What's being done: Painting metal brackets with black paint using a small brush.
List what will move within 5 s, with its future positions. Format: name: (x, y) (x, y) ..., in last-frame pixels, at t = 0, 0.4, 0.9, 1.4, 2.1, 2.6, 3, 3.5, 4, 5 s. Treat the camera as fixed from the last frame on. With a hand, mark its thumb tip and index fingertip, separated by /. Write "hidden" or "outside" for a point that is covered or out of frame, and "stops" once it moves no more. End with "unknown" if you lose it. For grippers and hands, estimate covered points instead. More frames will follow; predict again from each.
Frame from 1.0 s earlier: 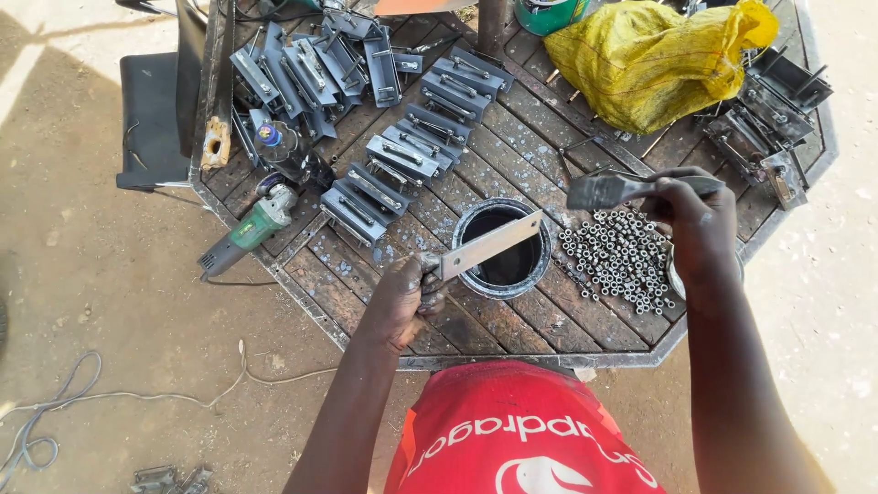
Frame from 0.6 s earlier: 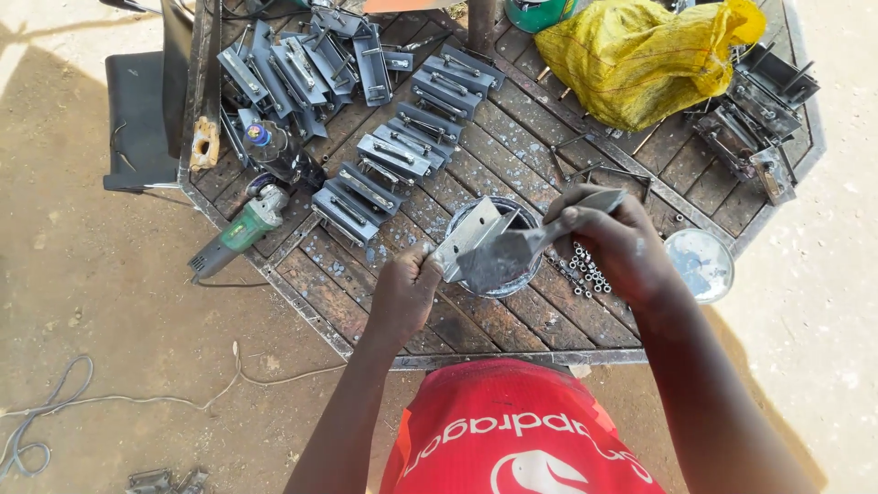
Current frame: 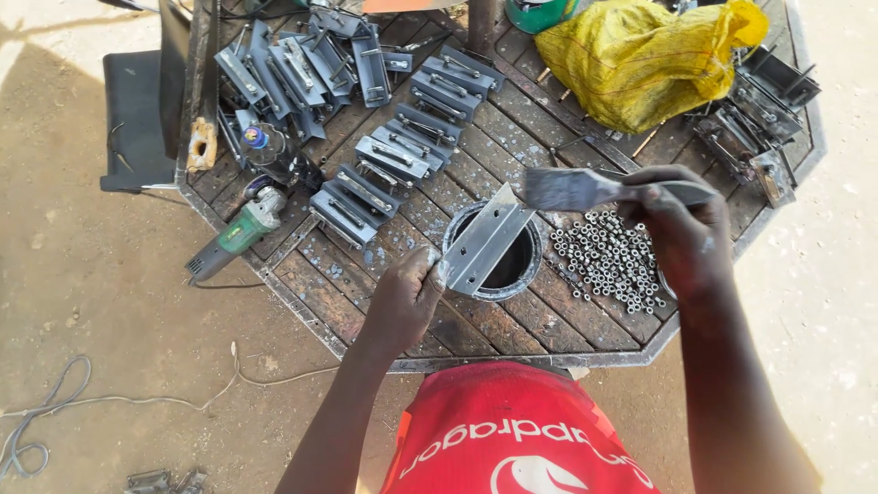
metal angle bracket with holes: (486, 239) (486, 247) (464, 252) (463, 260) (480, 280) (487, 289) (499, 272) (504, 251) (502, 250) (484, 240)
small flat paintbrush: (613, 189) (599, 183) (546, 260) (544, 258) (555, 260) (569, 253) (570, 243) (545, 263) (555, 244) (637, 233)
left hand: (436, 263)/(442, 277) (434, 265)/(437, 279) (442, 270)/(452, 288) (453, 269)/(468, 287) (484, 285)/(483, 276) (462, 267)/(467, 266) (456, 263)/(458, 262) (463, 247)/(466, 247) (460, 250)/(464, 248) (424, 249)/(430, 249)
right hand: (647, 193)/(628, 183) (616, 175)/(602, 177) (491, 295)/(478, 278) (457, 300)/(479, 282) (500, 292)/(504, 290) (542, 249)/(537, 233) (605, 218)/(581, 234) (549, 255)/(545, 261) (567, 233)/(554, 238) (639, 241)/(639, 225)

